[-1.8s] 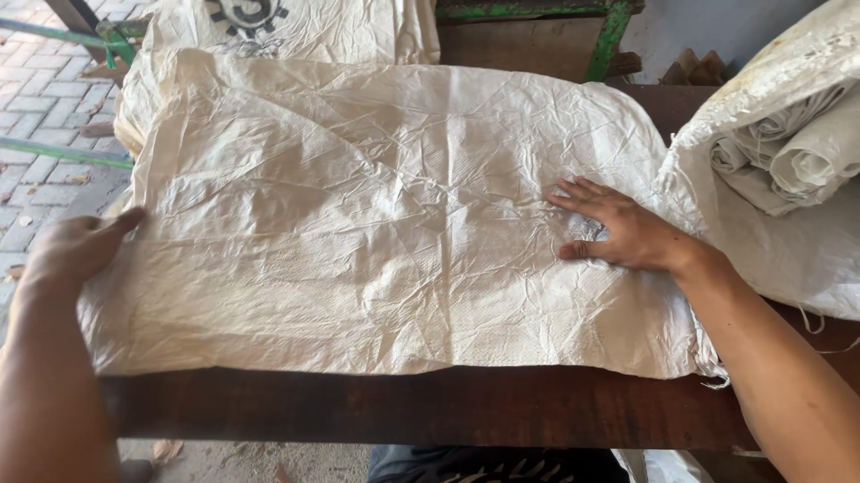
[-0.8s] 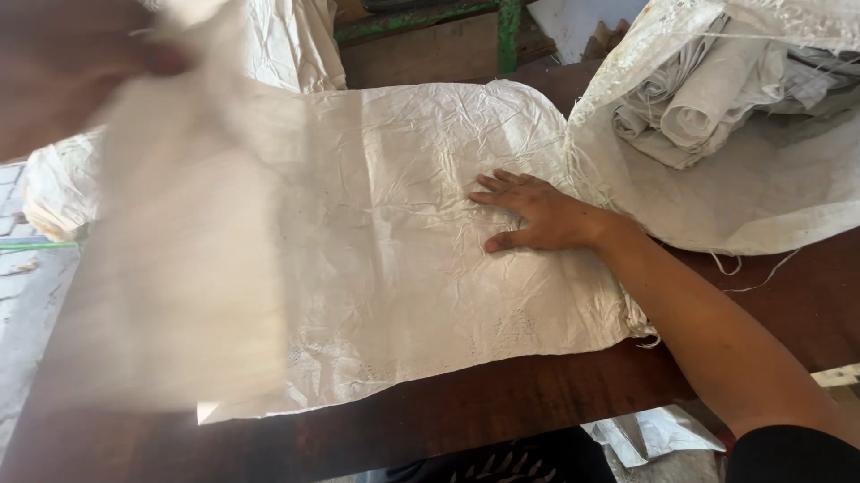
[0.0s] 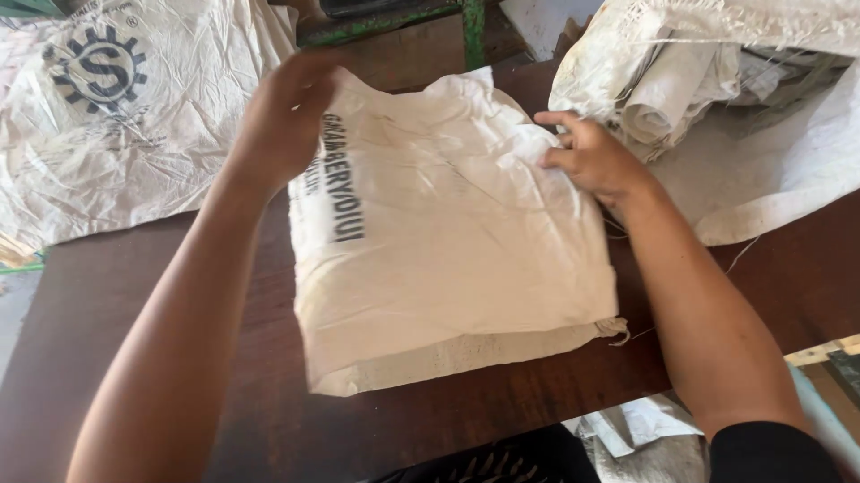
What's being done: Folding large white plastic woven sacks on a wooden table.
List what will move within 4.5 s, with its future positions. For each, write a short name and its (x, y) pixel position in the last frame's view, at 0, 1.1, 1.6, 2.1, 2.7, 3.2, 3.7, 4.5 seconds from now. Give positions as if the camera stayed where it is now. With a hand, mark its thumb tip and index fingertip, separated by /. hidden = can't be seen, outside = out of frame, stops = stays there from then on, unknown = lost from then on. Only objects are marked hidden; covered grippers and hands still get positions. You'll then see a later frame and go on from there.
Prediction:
white woven sack with gear logo: (454, 235) (470, 228) (453, 224) (454, 238) (446, 239) (407, 235) (392, 211) (412, 271)
left hand: (338, 87)/(336, 70) (383, 382)/(405, 366) (412, 401)/(376, 376) (313, 223)/(306, 190) (294, 226)/(268, 197) (258, 221)/(261, 214) (247, 226)/(255, 210) (230, 235)/(254, 230)
right hand: (537, 162)/(532, 124) (534, 203)/(528, 169) (536, 199)/(525, 164) (533, 203)/(519, 169) (528, 204)/(519, 173) (499, 191)/(519, 137) (510, 171)/(502, 155) (532, 164)/(513, 161)

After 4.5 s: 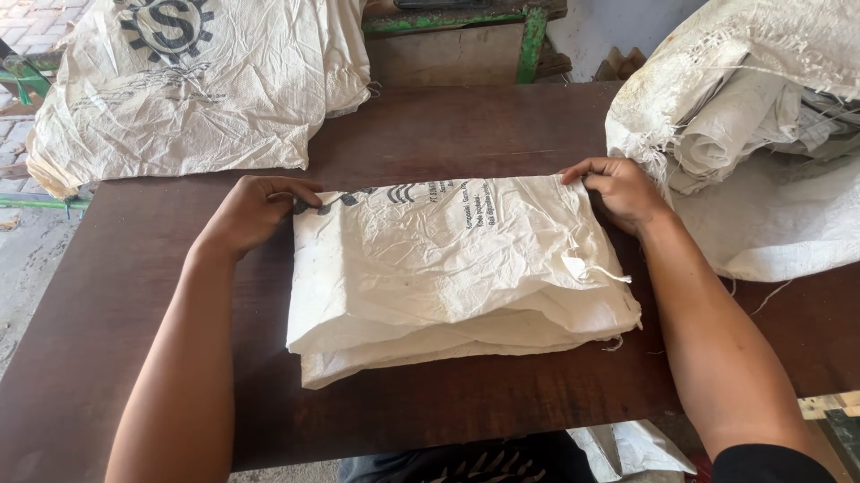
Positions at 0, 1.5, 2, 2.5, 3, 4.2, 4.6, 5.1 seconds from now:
white woven sack with gear logo: (457, 268) (448, 264) (453, 216) (457, 215) (449, 184) (474, 214) (462, 212) (473, 205)
left hand: (293, 204)/(317, 202) (413, 301)/(395, 217) (389, 255)/(376, 213) (370, 288)/(367, 252) (382, 302)/(388, 253) (380, 264)/(405, 230) (364, 245)/(380, 236) (375, 257)/(380, 231)
right hand: (585, 185)/(567, 180) (529, 275)/(517, 224) (526, 231)/(512, 191) (540, 206)/(520, 188) (522, 286)/(502, 248) (574, 272)/(548, 266) (547, 293)/(517, 229) (543, 251)/(529, 225)

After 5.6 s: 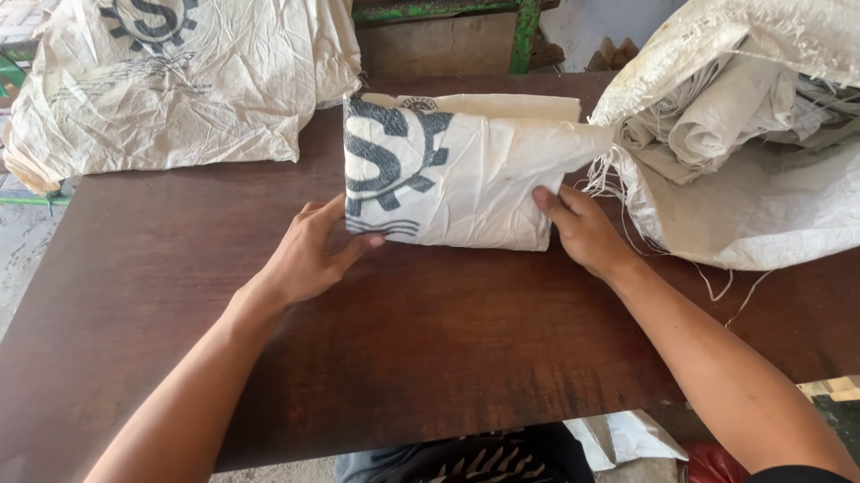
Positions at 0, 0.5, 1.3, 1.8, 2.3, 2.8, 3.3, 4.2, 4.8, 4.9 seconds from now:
white woven sack with gear logo: (457, 174) (447, 185) (452, 171) (439, 200) (426, 203) (432, 212) (432, 213) (432, 194) (431, 191) (429, 184)
left hand: (381, 236)/(375, 213) (364, 216)/(357, 228) (363, 213)/(344, 217) (362, 228)/(341, 234) (358, 226)/(324, 202) (430, 210)/(408, 157) (425, 209)/(400, 165) (424, 272)/(417, 240) (406, 250)/(407, 222) (406, 246)/(402, 224)
right hand: (536, 197)/(525, 210) (526, 190)/(528, 216) (528, 180)/(531, 190) (513, 196)/(538, 197) (462, 265)/(442, 208) (467, 269)/(445, 212) (474, 285)/(456, 216) (478, 308)/(450, 233) (481, 251)/(470, 222) (482, 258)/(473, 226)

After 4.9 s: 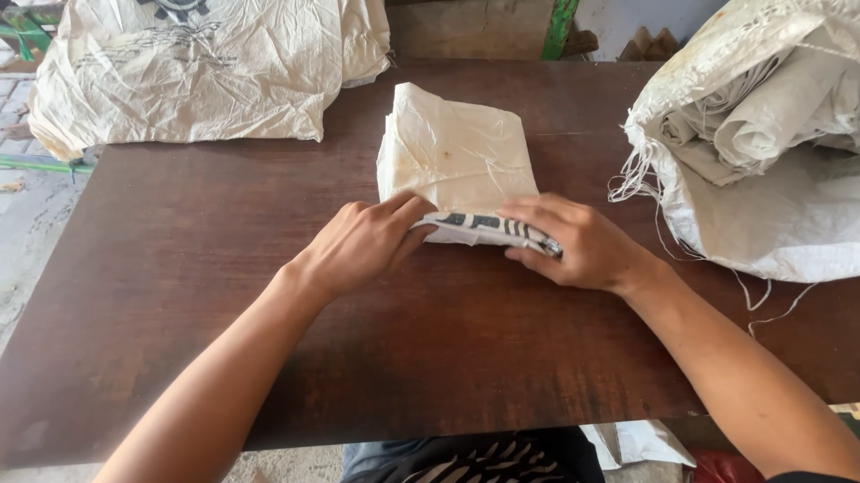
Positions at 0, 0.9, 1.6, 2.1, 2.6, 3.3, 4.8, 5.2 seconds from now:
white woven sack with gear logo: (457, 174) (462, 184) (457, 181) (455, 191) (449, 192) (449, 183) (458, 193) (459, 213)
left hand: (429, 237)/(426, 215) (421, 236)/(410, 221) (422, 270)/(407, 232) (417, 228)/(404, 222) (423, 263)/(405, 213) (416, 251)/(404, 200) (425, 245)/(413, 188) (427, 244)/(409, 206)
right hand: (507, 254)/(498, 221) (525, 230)/(517, 226) (509, 248)/(512, 230) (518, 228)/(511, 223) (507, 228)/(512, 215) (510, 239)/(503, 209) (506, 226)/(505, 207) (509, 221)/(503, 206)

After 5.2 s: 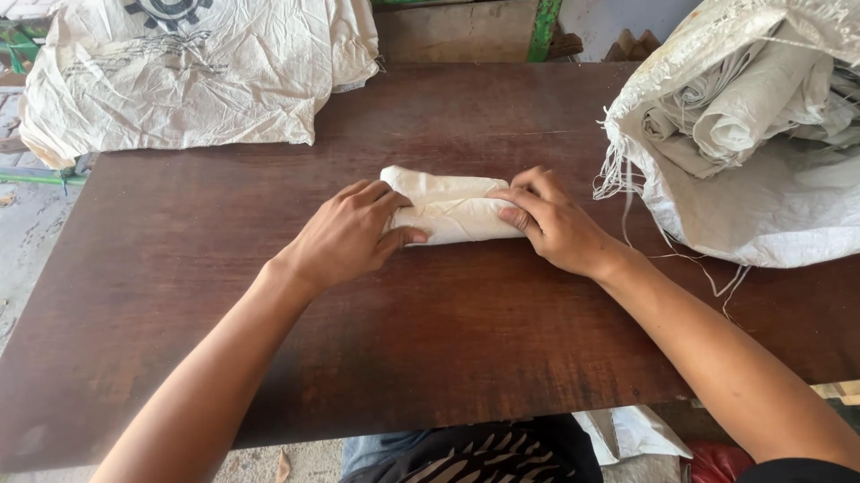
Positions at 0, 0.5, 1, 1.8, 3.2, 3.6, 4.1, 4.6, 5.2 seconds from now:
white woven sack with gear logo: (451, 211) (442, 220) (440, 206) (445, 193) outside (845, 149) (753, 191) (746, 180) hidden
large frayed sack holding rolled sacks: (746, 131) (746, 131) (746, 131) (746, 131) (746, 131) (746, 131) (767, 142) (768, 133) (787, 131)
left hand: (421, 241)/(402, 205) (409, 200)/(387, 191) (447, 243)/(417, 175) (438, 227)/(419, 164) (760, 208)/(774, 150) (750, 217)/(773, 143) (718, 235)/(729, 226) (720, 252)/(728, 244) (674, 224)/(687, 214)
right hand: (500, 217)/(494, 203) (480, 239)/(482, 196) (478, 216)/(475, 197) (467, 224)/(472, 165) (856, 186)/outside (845, 160)/outside (745, 160)/(770, 146) (731, 142)/(756, 126) (719, 179)/(768, 143)

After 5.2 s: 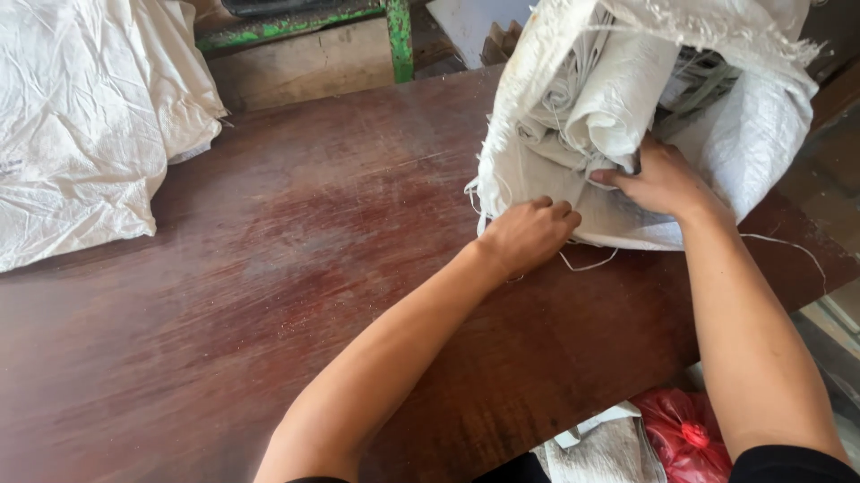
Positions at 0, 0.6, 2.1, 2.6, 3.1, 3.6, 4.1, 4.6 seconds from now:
white woven sack with gear logo: (74, 134) (74, 134) (74, 134) outside outside outside (42, 320) (121, 326)
large frayed sack holding rolled sacks: (645, 107) (666, 116) (565, 127) stops
left hand: (556, 232)/(566, 218) (567, 275)/(570, 243) (97, 256)/(24, 182) (79, 224)/(73, 212) outside/(22, 210) (197, 307)/(199, 263) (241, 370)/(201, 385) (186, 350)/(144, 304)
right hand: (588, 176)/(627, 127) (618, 182)/(644, 156) (270, 190)/(246, 152) (287, 186)/(270, 146) (289, 218)/(269, 179) (295, 302)/(283, 220) (310, 311)/(309, 265) (377, 340)/(350, 258)

